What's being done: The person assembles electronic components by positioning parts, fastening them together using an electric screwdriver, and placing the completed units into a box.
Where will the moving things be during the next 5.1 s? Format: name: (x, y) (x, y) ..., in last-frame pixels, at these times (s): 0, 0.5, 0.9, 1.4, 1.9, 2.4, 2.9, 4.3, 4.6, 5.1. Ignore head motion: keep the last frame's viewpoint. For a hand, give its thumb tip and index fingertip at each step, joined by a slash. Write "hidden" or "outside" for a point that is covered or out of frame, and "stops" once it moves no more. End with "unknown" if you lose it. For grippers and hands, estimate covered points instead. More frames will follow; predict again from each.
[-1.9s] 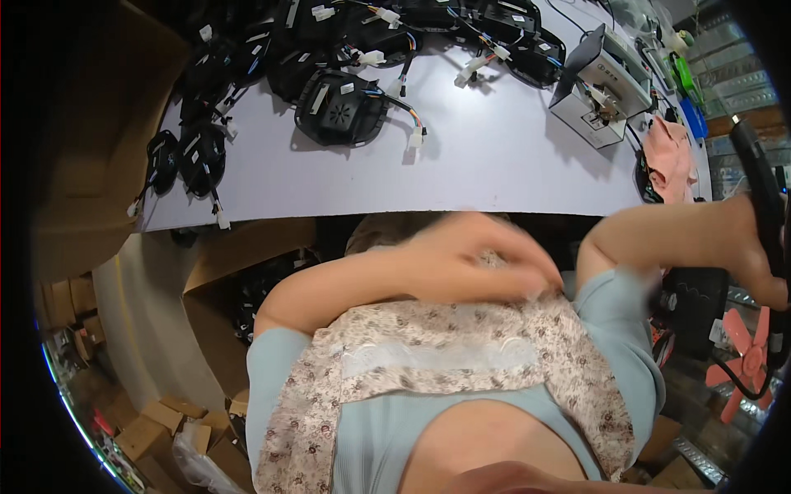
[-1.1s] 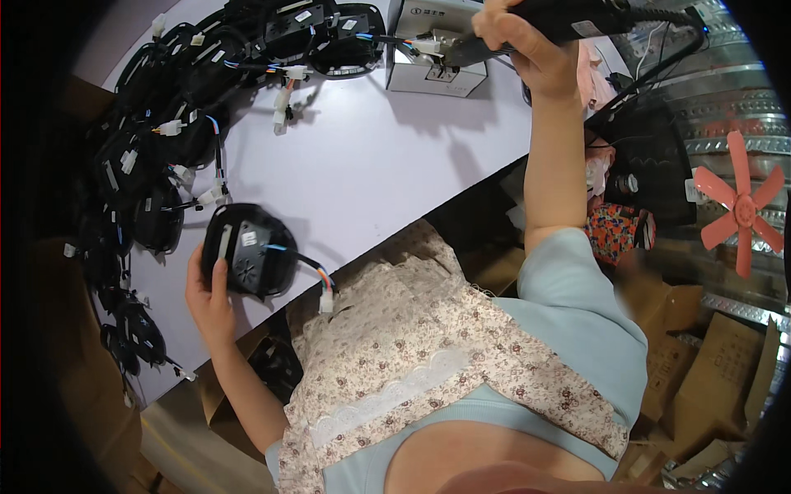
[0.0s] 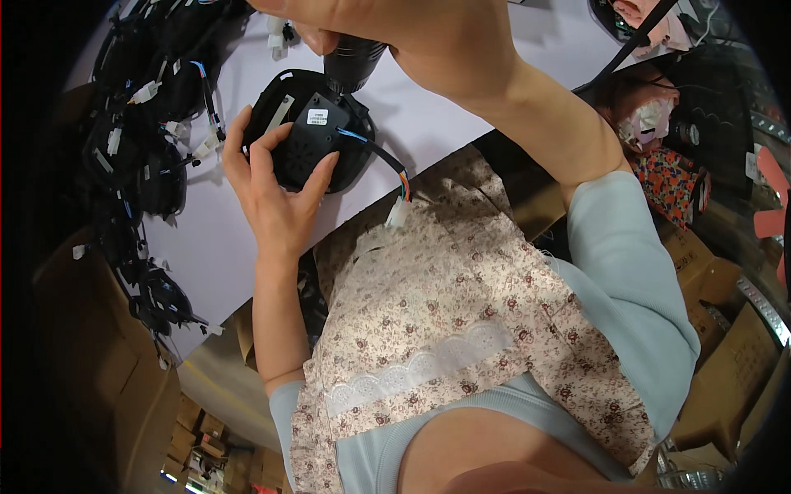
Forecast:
black electric screwdriver: (356, 52) (333, 67) (261, 32) outside hidden hidden (245, 54) hidden outside outside
black housing with wired module: (310, 131) (310, 131) (313, 139) (320, 116) (336, 109) (333, 118) (326, 128) hidden hidden hidden
black housing with wired module: (161, 182) (161, 182) (161, 182) (161, 182) (161, 182) (161, 182) (161, 182) (161, 182) (161, 182) (176, 179)
left hand: (329, 158)/(288, 128) (331, 157)/(289, 128) (331, 157)/(289, 129) (345, 141)/(305, 93) (339, 148)/(294, 103) (337, 148)/(306, 105) (350, 145)/(313, 109) (326, 351)/(316, 353) (272, 305)/(258, 301) (188, 185)/(160, 179)
right hand: (268, 7)/outside (245, 44)/(249, 11) (223, 105)/(216, 55) unknown

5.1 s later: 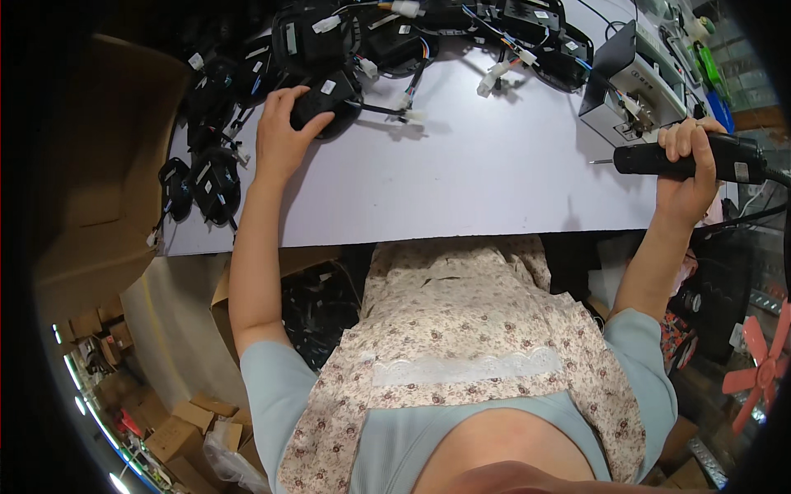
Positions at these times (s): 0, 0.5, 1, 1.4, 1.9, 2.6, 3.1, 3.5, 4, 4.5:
black electric screwdriver: (686, 159) (657, 152) (513, 126) (447, 126) (419, 96) (716, 156) (707, 127) (619, 150) (562, 137) (601, 145)
black housing with wired module: (325, 104) (381, 170) (387, 171) (384, 172) (382, 175) (484, 181) (499, 177) (505, 179) (502, 181) (497, 194)
left hand: (328, 116)/(306, 91) (389, 202)/(366, 167) (392, 199)/(365, 168) (393, 200)/(365, 168) (391, 200)/(363, 170) (473, 213)/(469, 171) (471, 205)/(471, 159) (483, 208)/(478, 163) (487, 207)/(480, 164) (477, 211)/(470, 168)
right hand: (697, 135)/(696, 125) (686, 137)/(676, 110) (478, 69)/(490, 55) (412, 77)/(419, 82) (373, 111)/(383, 65) (731, 134)/(736, 123) (678, 93)/(691, 86) (656, 128)/(636, 107) (510, 140)/(536, 114) (516, 167)/(528, 125)

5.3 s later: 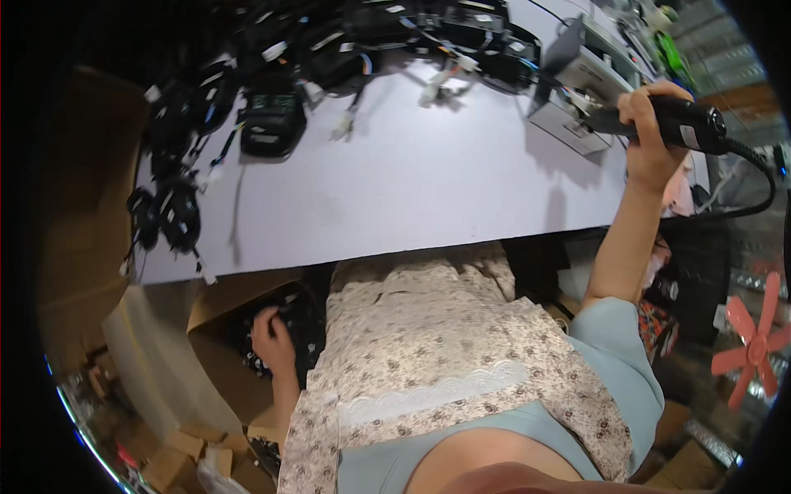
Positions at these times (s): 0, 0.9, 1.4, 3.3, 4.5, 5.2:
black electric screwdriver: (661, 121) (624, 140) (631, 147) (478, 153) (692, 146) (619, 127)
black housing with wired module: (272, 121) (270, 126) (349, 194) (397, 187) (436, 176) (438, 171)
left hand: (274, 320)/(273, 311) (269, 113)/(246, 102) (350, 202)/(385, 160) (383, 223)/(375, 183) (421, 211)/(434, 170) (415, 200)/(405, 154)
right hand: (634, 94)/(648, 87) (634, 119)/(636, 96) (660, 126)/(661, 112) (457, 108)/(461, 90) (692, 113)/(700, 113) (651, 98)/(648, 88)

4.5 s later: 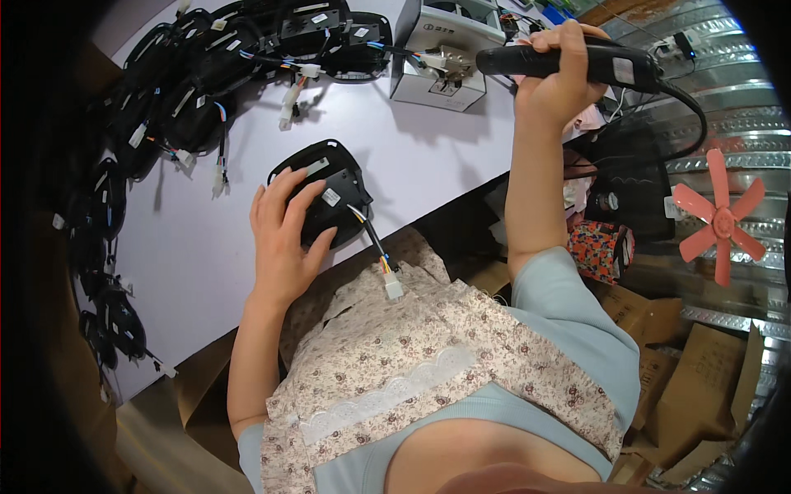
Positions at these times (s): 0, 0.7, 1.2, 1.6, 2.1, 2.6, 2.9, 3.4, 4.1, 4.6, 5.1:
black electric screwdriver: (571, 62) (468, 74) (302, 127) (279, 144) (572, 65) (531, 48) (525, 65) (456, 1) outside (262, 0) outside
black housing with wired module: (319, 194) (323, 187) (322, 192) (323, 196) (242, 386) hidden hidden hidden hidden hidden hidden
left hand: (321, 231)/(316, 188) (313, 222)/(287, 184) (321, 223)/(290, 187) (319, 222)/(289, 184) (246, 394)/(229, 402) (293, 387)/(290, 385) (200, 164)/(193, 150) (235, 72)/(223, 52) (230, 78)/(219, 55) stops
right hand: (560, 29)/(570, 26) (491, 29)/(485, 21) (250, 149)/(260, 113) (228, 185)/(231, 162) (569, 34)/(578, 33) (492, 21)/(503, 11) (527, 36)/(527, 28) outside outside outside outside

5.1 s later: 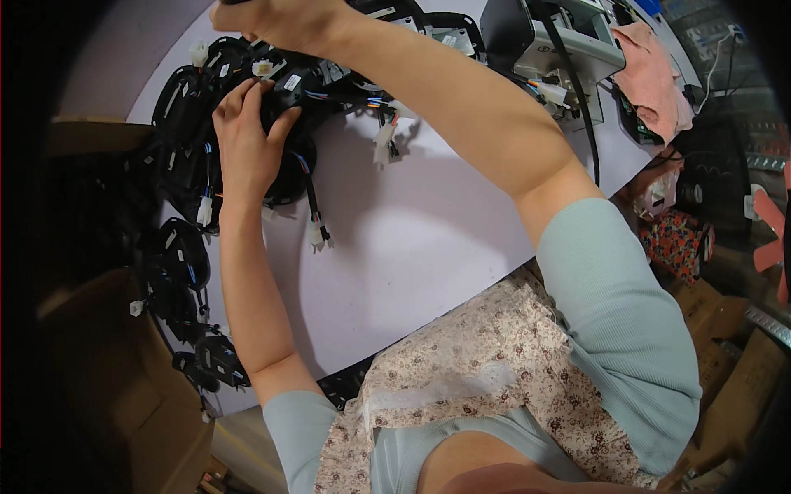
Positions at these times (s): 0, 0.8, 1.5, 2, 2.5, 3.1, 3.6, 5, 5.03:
black electric screwdriver: (241, 4) (705, 103) (641, 157) (490, 294) (469, 347) (711, 175) (690, 130) (516, 246) (502, 249)
black housing with wired module: (285, 90) (437, 262) (444, 259) (443, 263) (439, 264) (359, 353) hidden hidden hidden
black housing with wired module: (284, 170) (284, 170) (284, 170) (284, 170) (284, 170) (284, 170) (284, 170) (389, 263) (387, 264)
left hand: (290, 111)/(267, 83) (430, 273)/(408, 246) (449, 281)/(411, 250) (446, 279)/(414, 253) (448, 278)/(417, 252) (375, 361)/(341, 362) (357, 397)/(345, 391) (396, 279)/(367, 252) (398, 278)/(368, 252)
right hand: (219, 20)/(223, 5) (712, 63)/(715, 59) (680, 118)/(679, 107) (439, 307)/(439, 258) (418, 356)/(411, 326) (727, 150)/(731, 136) (660, 100)/(671, 75) (473, 229)/(480, 187) (455, 234)/(461, 190)

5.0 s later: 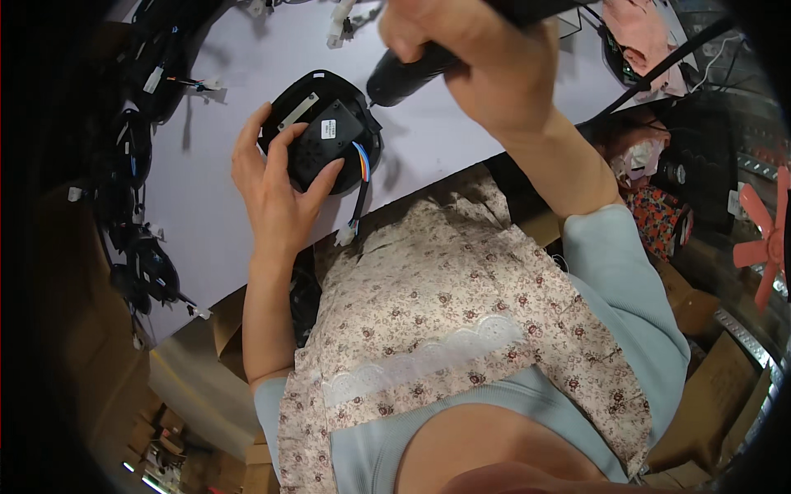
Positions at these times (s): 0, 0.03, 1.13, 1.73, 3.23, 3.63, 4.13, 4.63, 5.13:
black electric screwdriver: (451, 43) (434, 49) outside (661, 13) (366, 97) (667, 18) outside (680, 59) (676, 57)
black housing with wired module: (321, 133) (319, 135) (331, 138) (402, 116) (379, 152) (284, 325) hidden hidden hidden
left hand: (332, 167)/(302, 128) (333, 166)/(303, 128) (338, 163)/(308, 126) (380, 175)/(342, 122) (384, 163)/(351, 122) (296, 326)/(274, 336) (299, 239)/(293, 235) outside outside
right hand: (392, 1)/outside (372, 10)/outside (282, 81)/(295, 23) outside (306, 153)/(309, 116) outside outside (681, 42)/(681, 28) (677, 40)/(672, 24)

